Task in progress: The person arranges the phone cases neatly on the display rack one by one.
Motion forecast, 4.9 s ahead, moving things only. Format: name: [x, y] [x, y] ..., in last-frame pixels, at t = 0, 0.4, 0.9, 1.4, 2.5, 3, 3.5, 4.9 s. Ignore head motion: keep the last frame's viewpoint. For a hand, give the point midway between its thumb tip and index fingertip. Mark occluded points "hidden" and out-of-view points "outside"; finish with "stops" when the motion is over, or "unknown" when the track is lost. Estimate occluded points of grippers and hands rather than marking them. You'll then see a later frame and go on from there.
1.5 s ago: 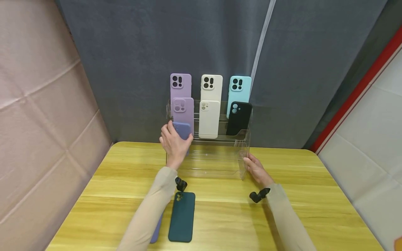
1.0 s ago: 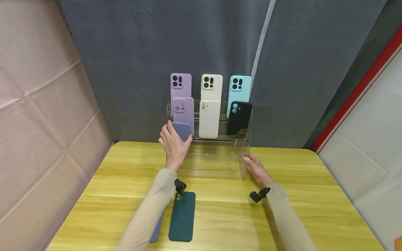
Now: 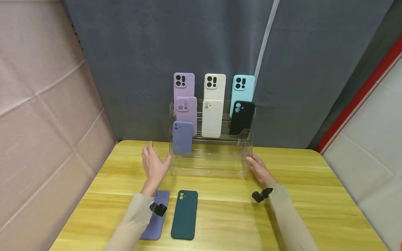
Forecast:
lavender-blue phone case: [155, 217] [155, 217] [155, 217] [155, 214] [161, 200] [173, 181] [182, 168] [206, 135]
left hand: [159, 148] [153, 171] [156, 190] [158, 199] [162, 181] [175, 163] [184, 151] [207, 124]

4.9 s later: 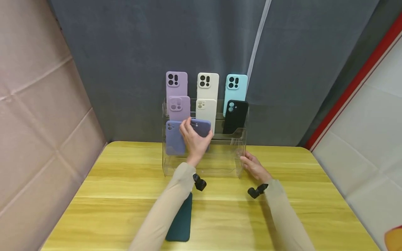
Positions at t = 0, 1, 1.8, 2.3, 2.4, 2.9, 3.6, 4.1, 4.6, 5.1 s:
left hand: [201, 124] [204, 125] [203, 126] [191, 138] [188, 141] [181, 161] [179, 187] [182, 196] [183, 200] [184, 196]

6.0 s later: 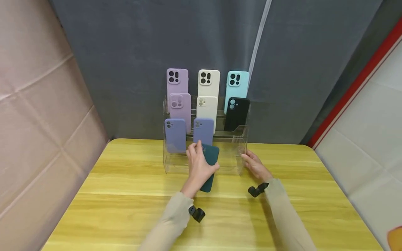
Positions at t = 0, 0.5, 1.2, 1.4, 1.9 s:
dark green phone case: [208, 168] [224, 145] [233, 126] [234, 127] [234, 131]
left hand: [208, 151] [225, 129] [233, 113] [233, 114] [234, 119]

